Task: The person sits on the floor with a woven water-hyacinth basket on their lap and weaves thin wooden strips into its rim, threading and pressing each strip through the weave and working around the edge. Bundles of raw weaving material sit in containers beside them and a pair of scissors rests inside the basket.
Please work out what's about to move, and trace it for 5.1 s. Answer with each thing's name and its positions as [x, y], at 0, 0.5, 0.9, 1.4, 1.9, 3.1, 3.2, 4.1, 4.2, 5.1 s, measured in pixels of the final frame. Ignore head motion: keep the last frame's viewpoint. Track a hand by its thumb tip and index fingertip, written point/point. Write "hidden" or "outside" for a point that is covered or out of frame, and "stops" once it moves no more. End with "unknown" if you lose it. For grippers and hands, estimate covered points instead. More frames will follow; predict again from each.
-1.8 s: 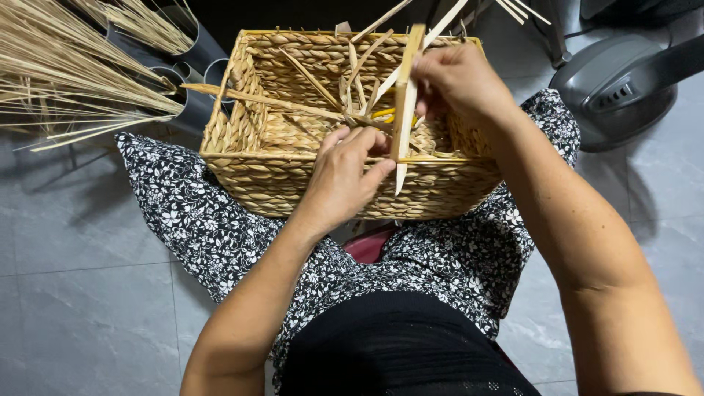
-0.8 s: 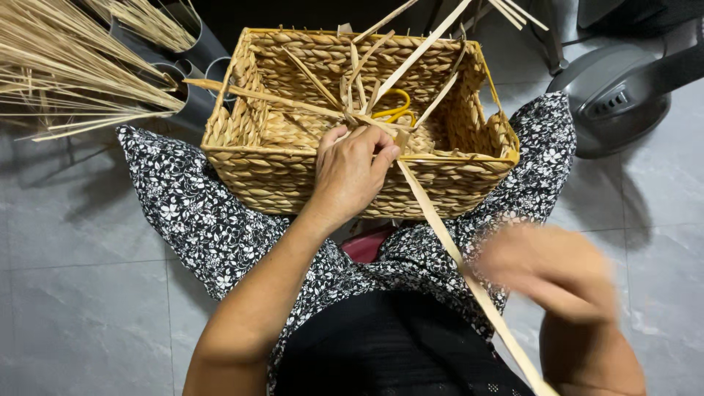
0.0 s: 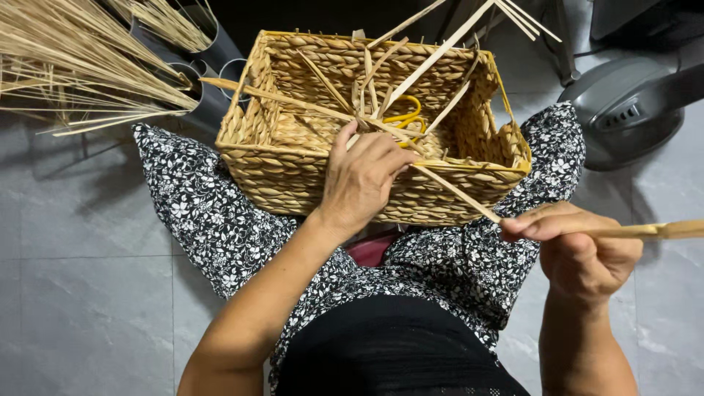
long flat weaving strip: [550, 229] [516, 162] [492, 116] [466, 65] [442, 87] [461, 282] [462, 285] [494, 176] [511, 106] [469, 77]
left hand: [396, 162]/[413, 157] [414, 150]/[407, 157] [414, 158]/[414, 152] [424, 174]/[413, 161] [417, 165]/[406, 156] [414, 147]/[404, 157] [415, 147]/[404, 155] [402, 165]/[423, 160] [405, 168]/[420, 158] [422, 178]/[411, 170]

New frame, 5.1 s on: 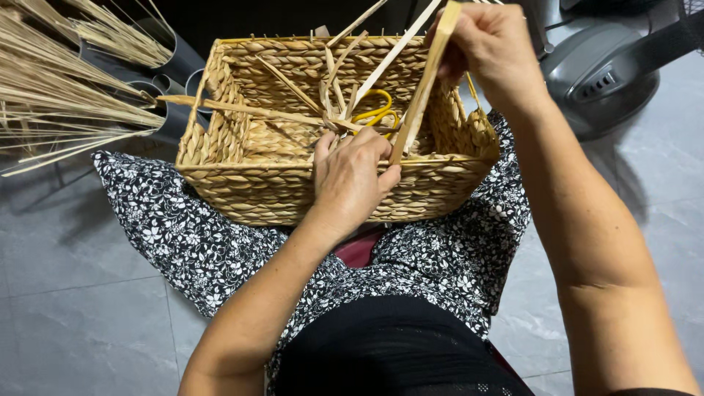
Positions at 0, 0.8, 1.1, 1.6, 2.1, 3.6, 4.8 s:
long flat weaving strip: [431, 61] [411, 82] [412, 101] [442, 234] [483, 264] hidden [422, 91]
left hand: [397, 170]/[386, 163] [394, 168]/[382, 150] [396, 149]/[383, 151] [396, 149]/[383, 153] [397, 145]/[384, 147] [413, 168]/[399, 156] [408, 174]/[394, 153]
right hand: [449, 2]/[431, 36] [410, 58]/[403, 85] [444, 107]/[451, 79] [481, 267]/[481, 268] [439, 212]/[425, 198] unknown

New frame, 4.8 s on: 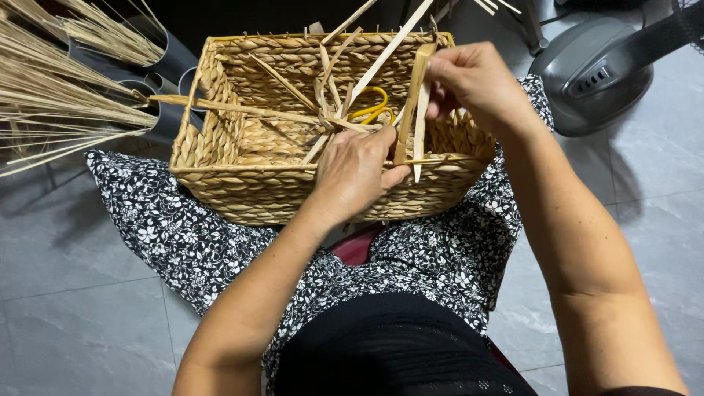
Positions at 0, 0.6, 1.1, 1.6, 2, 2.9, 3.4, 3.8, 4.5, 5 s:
long flat weaving strip: [418, 88] [415, 95] [422, 171] [484, 268] [555, 254] [434, 110] [428, 64] [430, 81] [414, 116] [442, 227]
left hand: [405, 171]/[390, 151] [398, 146]/[387, 152] [396, 142]/[382, 152] [399, 140]/[384, 148] [398, 162]/[390, 152] [396, 165]/[401, 158] [409, 152]/[392, 154] [410, 170]/[400, 156] [405, 152]/[394, 156] [409, 152]/[392, 154]
right hand: [426, 59]/[420, 85] [420, 181]/[417, 162] [446, 205]/[445, 200] [452, 211]/[441, 191] [478, 211]/[464, 199] [459, 92]/[444, 100] [450, 12]/[445, 8] [447, 33]/[431, 59] [447, 117]/[448, 90] [493, 289]/[486, 290]

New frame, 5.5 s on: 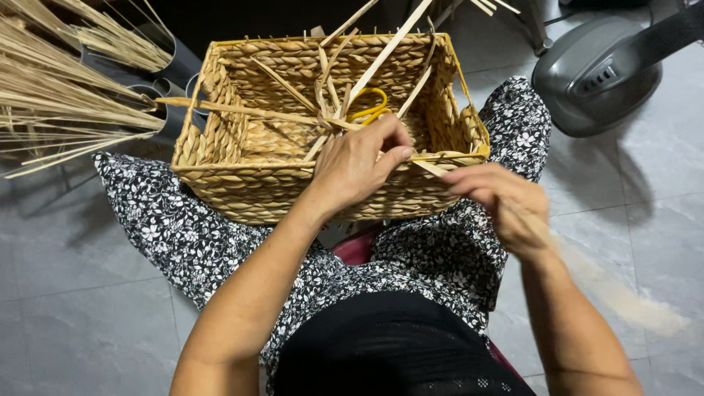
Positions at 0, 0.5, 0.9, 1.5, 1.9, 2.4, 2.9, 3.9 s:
long flat weaving strip: [539, 231] [501, 271] [414, 51] [444, 91] [443, 92] [442, 94] [431, 130] [454, 241]
left hand: [408, 152]/[396, 143] [409, 164]/[410, 155] [415, 141]/[406, 150] [429, 164]/[413, 156] [422, 170]/[409, 158] [423, 170]/[408, 155] [411, 154]/[400, 156] [415, 143]/[406, 149]
right hand: [482, 193]/[454, 191] [448, 226]/[442, 215] [412, 25]/[418, 11] [471, 47]/[463, 55] [467, 53]/[463, 61] [464, 52]/[461, 66] [460, 120]/[455, 98] [443, 204]/[431, 192]

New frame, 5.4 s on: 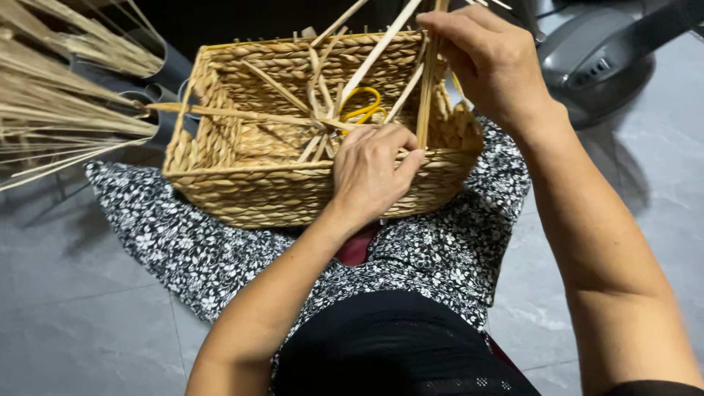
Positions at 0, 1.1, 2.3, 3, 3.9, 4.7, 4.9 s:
long flat weaving strip: [430, 66] [434, 96] [440, 98] [427, 112] [467, 239] [505, 238] [443, 63]
left hand: [420, 151]/[409, 150] [418, 170]/[403, 149] [419, 161]/[404, 151] [418, 163]/[404, 148] [421, 147]/[403, 157] [415, 166]/[421, 157] [409, 157]/[415, 149]
right hand: [448, 42]/[438, 22] [442, 60]/[434, 66] [452, 61]/[447, 67] [431, 82]/[425, 90] [490, 242]/[476, 232] [445, 193]/[434, 187] [438, 99]/[433, 86]

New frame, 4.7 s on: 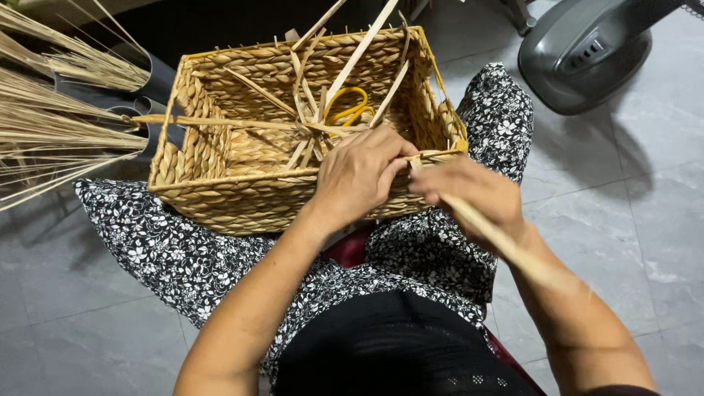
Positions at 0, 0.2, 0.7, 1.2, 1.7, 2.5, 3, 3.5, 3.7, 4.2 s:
long flat weaving strip: [495, 233] [421, 58] [433, 89] [439, 100] [440, 100] [430, 134] [473, 195] [523, 184] [484, 231] [464, 230]
left hand: [404, 163]/[409, 154] [397, 154]/[404, 146] [427, 146]/[412, 148] [430, 156]/[413, 150] [424, 163]/[410, 151] [414, 145]/[402, 150] [419, 141]/[403, 151] [414, 154]/[406, 147] [419, 158]/[419, 149] [426, 142]/[415, 147]
right hand: [432, 190]/[421, 184] [419, 94]/[413, 82] [448, 64]/[441, 54] [450, 71]/[442, 71] [452, 70]/[444, 69] [458, 141]/[453, 116] [499, 202]/[488, 195] [480, 176]/[471, 168] [459, 216]/[452, 201] [440, 216]/[432, 200]

